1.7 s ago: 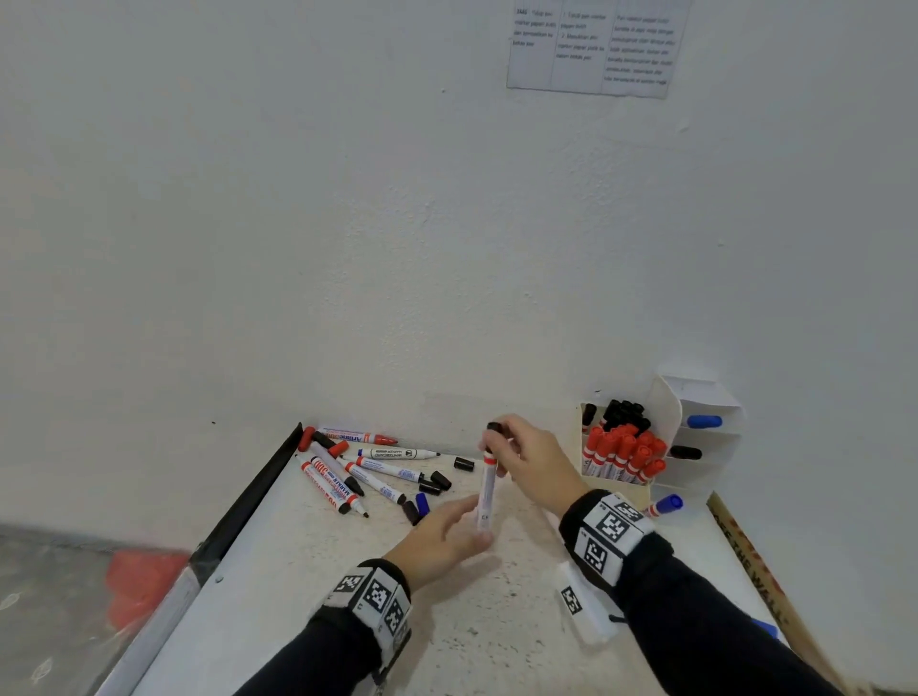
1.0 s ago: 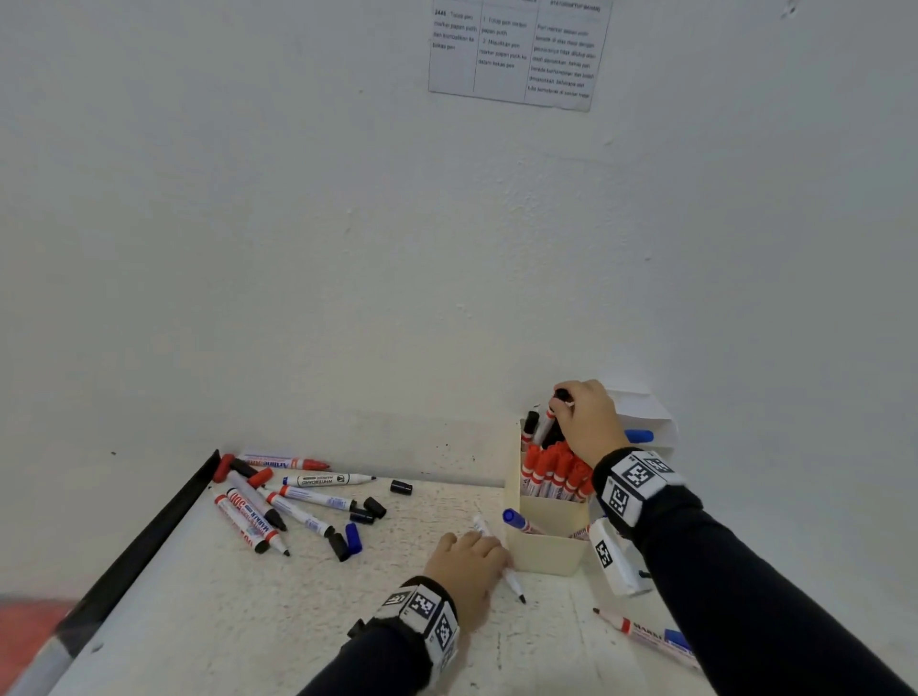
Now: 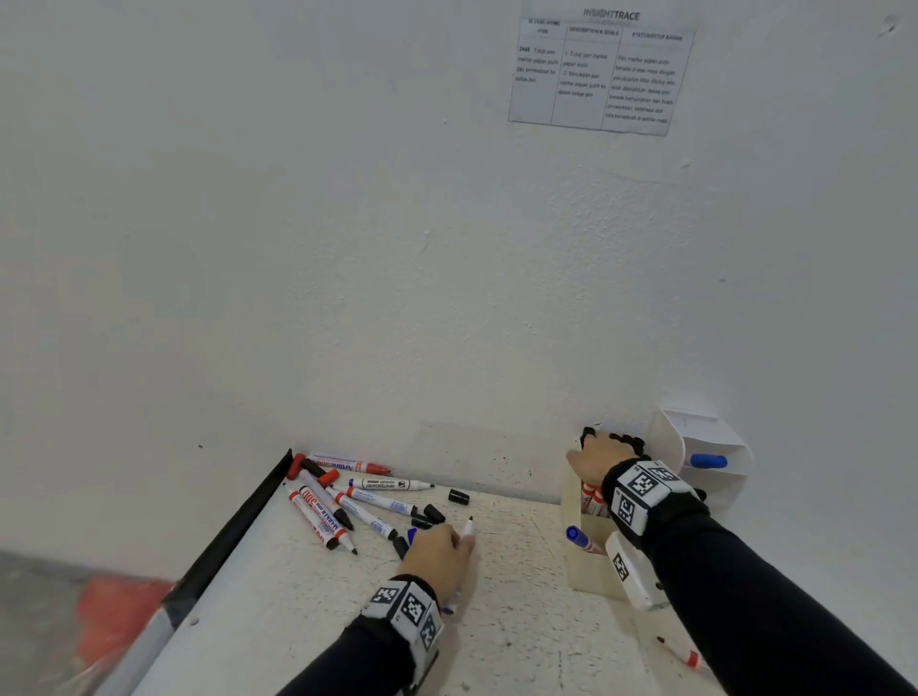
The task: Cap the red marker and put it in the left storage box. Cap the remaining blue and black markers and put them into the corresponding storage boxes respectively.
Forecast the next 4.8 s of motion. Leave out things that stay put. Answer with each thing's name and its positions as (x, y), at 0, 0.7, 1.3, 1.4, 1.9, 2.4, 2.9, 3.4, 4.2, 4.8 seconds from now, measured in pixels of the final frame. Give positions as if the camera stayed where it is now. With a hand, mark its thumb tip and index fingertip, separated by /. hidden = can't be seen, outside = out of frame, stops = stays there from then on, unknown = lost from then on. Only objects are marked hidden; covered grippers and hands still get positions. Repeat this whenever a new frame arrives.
slim white blue-ink marker: (460, 552) (338, 569) (351, 578) (355, 579) (364, 585) (379, 597) (377, 603) (414, 574) (598, 666) (782, 518)
long blue cap: (764, 687) (764, 687) (764, 687) (764, 687) (764, 687) (726, 676) (690, 665) (646, 627) (639, 660) (838, 516)
short dark blue cap: (412, 535) (413, 550) (433, 557) (436, 556) (463, 540) (459, 547) stops
white red-ink marker: (686, 654) (686, 654) (686, 654) (686, 654) (686, 654) (686, 654) (686, 654) (686, 654) (686, 654) (630, 690)
left hand: (473, 528)/(464, 543) (350, 532)/(349, 548) (365, 540)/(351, 547) (369, 542)/(349, 550) (377, 545)/(367, 552) (397, 560)/(390, 567) (399, 568)/(390, 574) (423, 576)/(429, 563) (623, 655)/(628, 695) (576, 658)/(582, 651)
right hand: (572, 450)/(592, 438) (420, 557)/(400, 539) (427, 569)/(422, 552) (430, 562)/(429, 559) (469, 553)/(454, 522) (637, 643)/(642, 659) (691, 661)/(682, 658) (650, 622)/(632, 609) (625, 608)/(640, 656) (828, 499)/(823, 501)

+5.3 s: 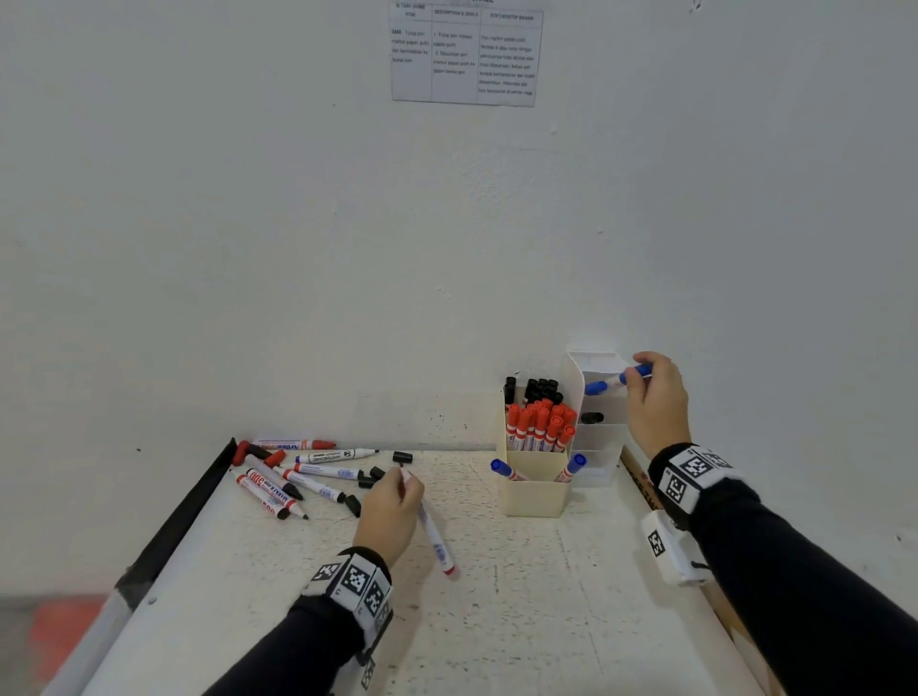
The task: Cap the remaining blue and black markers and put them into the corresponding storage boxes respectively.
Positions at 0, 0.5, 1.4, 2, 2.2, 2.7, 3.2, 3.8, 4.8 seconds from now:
long blue cap: (635, 373) (605, 385) stops
white red-ink marker: (430, 528) (334, 499) (255, 550) (251, 549) (250, 545) (247, 544) (247, 506) (276, 498) (336, 446)
red cap: (275, 458) (275, 458) (275, 458) (275, 458) (280, 454) (292, 445) (305, 436) (327, 478) (398, 411)
left hand: (414, 477)/(415, 499) (343, 500)/(343, 489) (273, 505)/(262, 513) (272, 514)/(264, 524) (276, 512)/(268, 522) (279, 511)/(271, 520) (281, 502)/(280, 504) (323, 507)/(312, 498) (279, 514)/(281, 511)
right hand: (636, 368)/(638, 356) (597, 378)/(601, 363) (356, 516)/(348, 505) (279, 472)/(271, 459) (257, 472)/(257, 453) (261, 469)/(268, 460) (302, 427)/(292, 425) (315, 454)/(336, 479) (383, 396)/(389, 419)

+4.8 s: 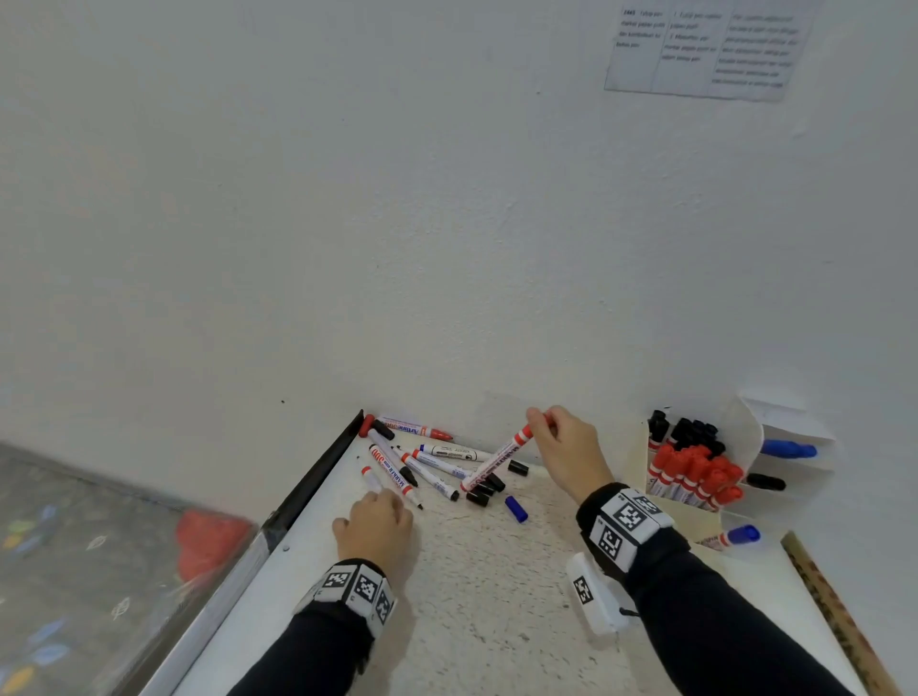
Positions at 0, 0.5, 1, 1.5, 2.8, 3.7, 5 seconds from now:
white red-ink marker: (499, 458) (683, 437) (682, 443) (695, 408) hidden hidden hidden
red cap: (538, 425) (713, 400) (717, 403) (731, 382) hidden hidden hidden
white black-ink marker with red band: (374, 485) (359, 501) (372, 473) (407, 479) (416, 504) (418, 499) (451, 495)
black cap: (476, 499) (476, 499) (476, 499) (476, 499) (476, 499) (479, 510) (469, 476)
left hand: (403, 499)/(402, 495) (384, 513)/(379, 523) (370, 501)/(364, 476) (401, 491)/(404, 485) (418, 494)/(410, 487) (422, 504)/(418, 495) (445, 489)/(456, 512)
right hand: (528, 407)/(528, 432) (713, 391)/(703, 390) (713, 402)/(710, 395) (732, 380)/(726, 373) (639, 457)/(661, 436) (466, 516)/(472, 513) (459, 447)/(467, 476)

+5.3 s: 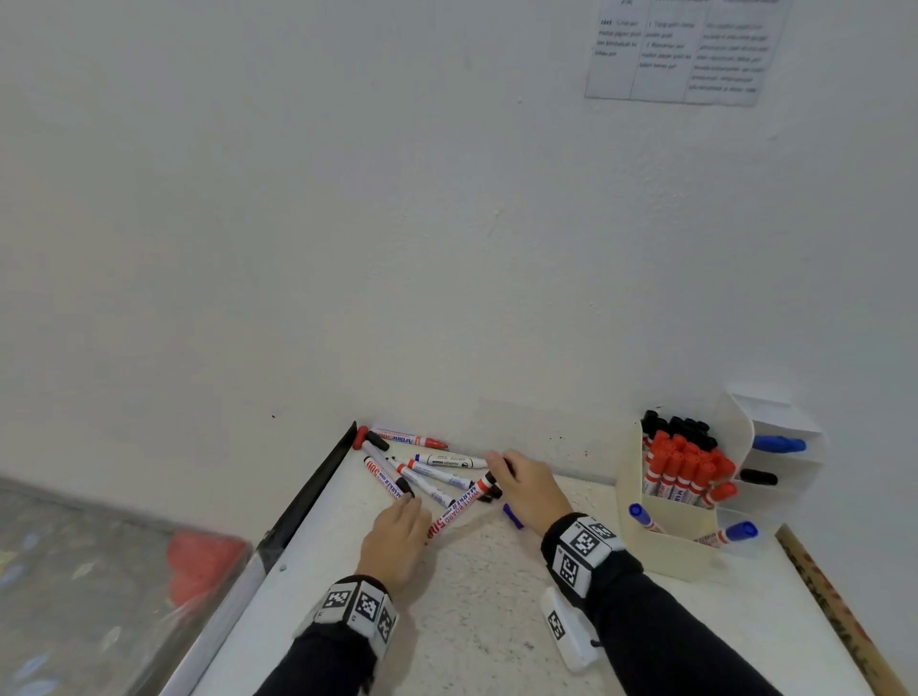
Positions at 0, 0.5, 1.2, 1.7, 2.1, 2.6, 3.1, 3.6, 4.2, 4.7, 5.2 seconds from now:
short dark blue cap: (512, 515) (512, 515) (512, 515) (512, 515) (512, 515) (512, 515) (517, 523) (509, 502) (523, 484) stops
white black-ink marker with red band: (458, 508) (525, 488) (690, 399) (664, 431) hidden hidden hidden hidden hidden hidden hidden
white black-ink marker with red band: (384, 481) (387, 512) (421, 492) (418, 537) (421, 535) (420, 531) (419, 523) (421, 532) (408, 509) (428, 519) (441, 527)
black cap: (491, 479) (561, 450) (731, 377) (683, 407) hidden hidden hidden hidden hidden hidden hidden
left hand: (418, 506)/(431, 524) (406, 531)/(419, 503) (426, 495)/(422, 479) (420, 500)/(414, 486) (420, 514)/(413, 489) (422, 510)/(418, 487) (429, 507)/(422, 488) (422, 506)/(415, 491) (409, 500)/(408, 487) (433, 516)/(437, 497) (455, 530)/(447, 509)
right hand: (485, 452)/(498, 484) (550, 434)/(553, 457) (729, 373)/(720, 366) (680, 403)/(682, 395) (634, 431)/(649, 418) (519, 470)/(516, 460) (523, 527)/(512, 505) (513, 507)/(497, 496) (479, 513)/(473, 483) (475, 486)/(465, 476) (455, 482)/(466, 510)

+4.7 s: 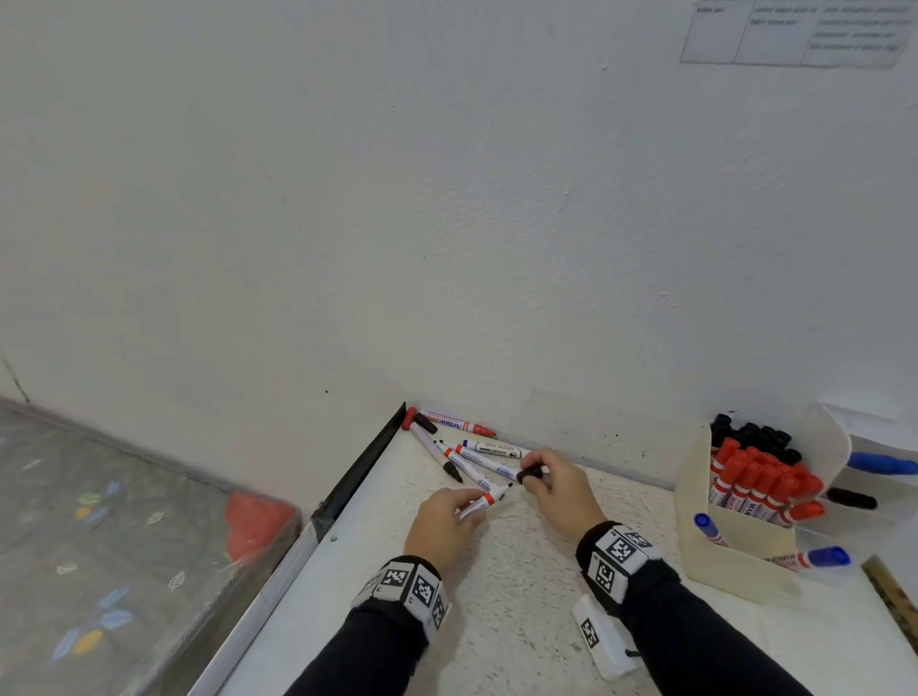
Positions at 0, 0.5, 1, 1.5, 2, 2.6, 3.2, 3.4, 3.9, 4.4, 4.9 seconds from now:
white black-ink marker with red band: (476, 507) (490, 516) (494, 510) (612, 430) (755, 406) (738, 415) (735, 413) (735, 413) (731, 421) hidden hidden
white black-ink marker with red band: (472, 472) (472, 472) (472, 472) (472, 472) (493, 491) (494, 502) (533, 451) (523, 447) (502, 500) (499, 502) (501, 481)
black cap: (529, 472) (518, 495) (511, 493) (645, 396) (793, 374) (753, 393) (753, 388) (750, 388) (742, 399) hidden hidden
left hand: (481, 503)/(486, 485) (504, 521)/(496, 498) (498, 502)/(507, 526) (523, 491)/(504, 479) (523, 521)/(524, 505) (507, 512)/(518, 492) (534, 441)/(530, 427) (526, 434)/(520, 428) (510, 472)/(500, 479) (507, 483)/(496, 486) (507, 473)/(500, 466)
right hand: (525, 477)/(517, 467) (506, 472)/(517, 501) (502, 464)/(505, 493) (631, 394)/(627, 392) (794, 377)/(780, 373) (743, 395)/(756, 385) (744, 388)/(754, 385) (742, 387)/(747, 378) (737, 399)/(741, 391) (730, 420)/(723, 423) (703, 433)/(709, 414)

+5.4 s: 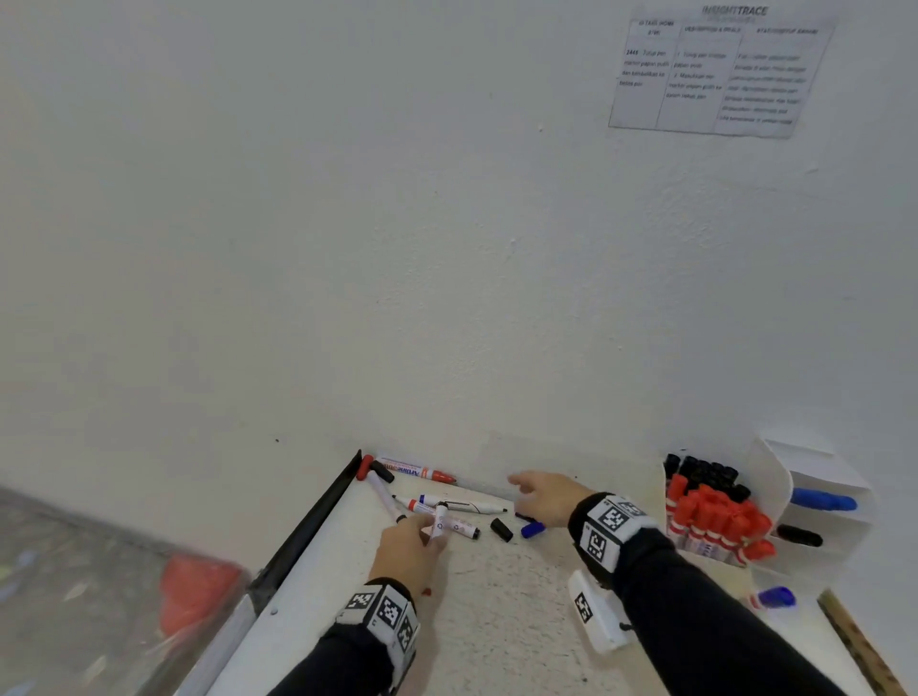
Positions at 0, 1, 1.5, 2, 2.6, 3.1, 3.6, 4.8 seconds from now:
white black-ink marker with red band: (435, 540) (420, 538) (428, 530) (440, 533) (477, 569) (510, 534) (702, 454) hidden
black cap: (501, 530) (521, 546) (503, 539) (500, 528) (504, 548) (540, 484) (724, 414) hidden
slim white marker with black cap: (384, 497) (384, 497) (384, 497) (384, 497) (384, 497) (388, 493) (400, 520) hidden
left hand: (444, 530)/(434, 508) (411, 526)/(383, 507) (418, 524)/(387, 506) (434, 517)/(411, 512) (482, 556)/(467, 599) (432, 507)/(439, 522) (420, 540)/(424, 530) (440, 535)/(445, 542)
right hand: (517, 501)/(509, 477) (514, 555)/(501, 530) (503, 549)/(493, 537) (497, 533)/(490, 523) (503, 515)/(511, 553) (524, 481)/(527, 492) (716, 413)/(714, 414) (658, 488)/(634, 465)

